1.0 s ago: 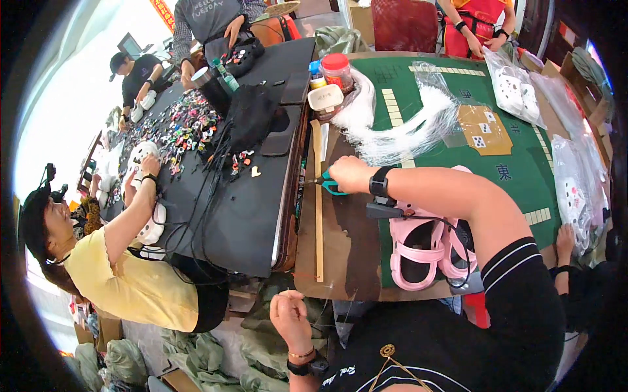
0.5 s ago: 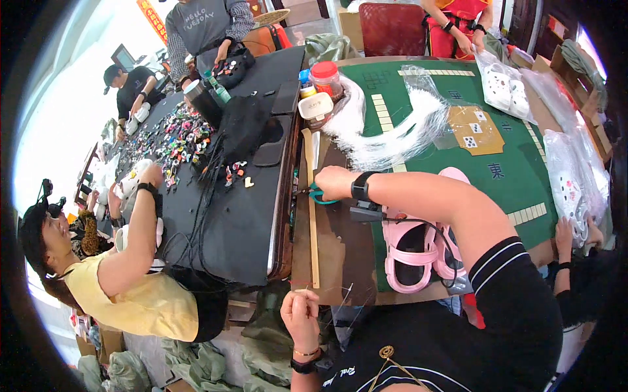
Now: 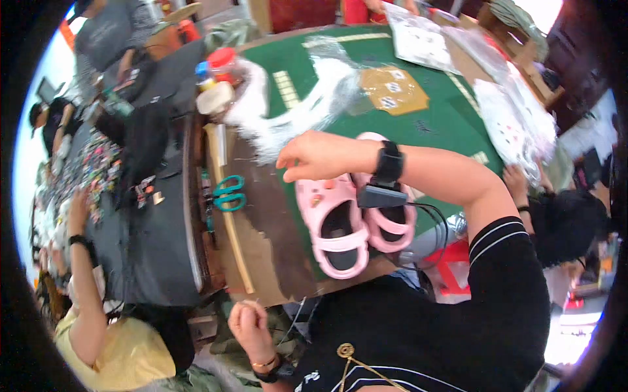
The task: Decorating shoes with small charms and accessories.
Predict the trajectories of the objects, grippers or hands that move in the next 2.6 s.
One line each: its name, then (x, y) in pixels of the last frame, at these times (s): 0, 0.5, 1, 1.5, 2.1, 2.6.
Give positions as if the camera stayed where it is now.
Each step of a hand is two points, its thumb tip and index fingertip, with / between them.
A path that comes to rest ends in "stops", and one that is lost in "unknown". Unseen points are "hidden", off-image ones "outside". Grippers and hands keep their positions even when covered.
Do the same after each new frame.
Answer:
left hand: (249, 304)/(254, 317) (280, 328)/(273, 333) (278, 318)/(266, 310) (283, 306)/(282, 303) (304, 290)/(305, 286) (318, 269)/(320, 263)
right hand: (293, 177)/(288, 166) (414, 229)/(418, 222) (393, 233)/(402, 235) (401, 228)/(406, 229) (419, 246)/(423, 245) (393, 213)/(400, 217)

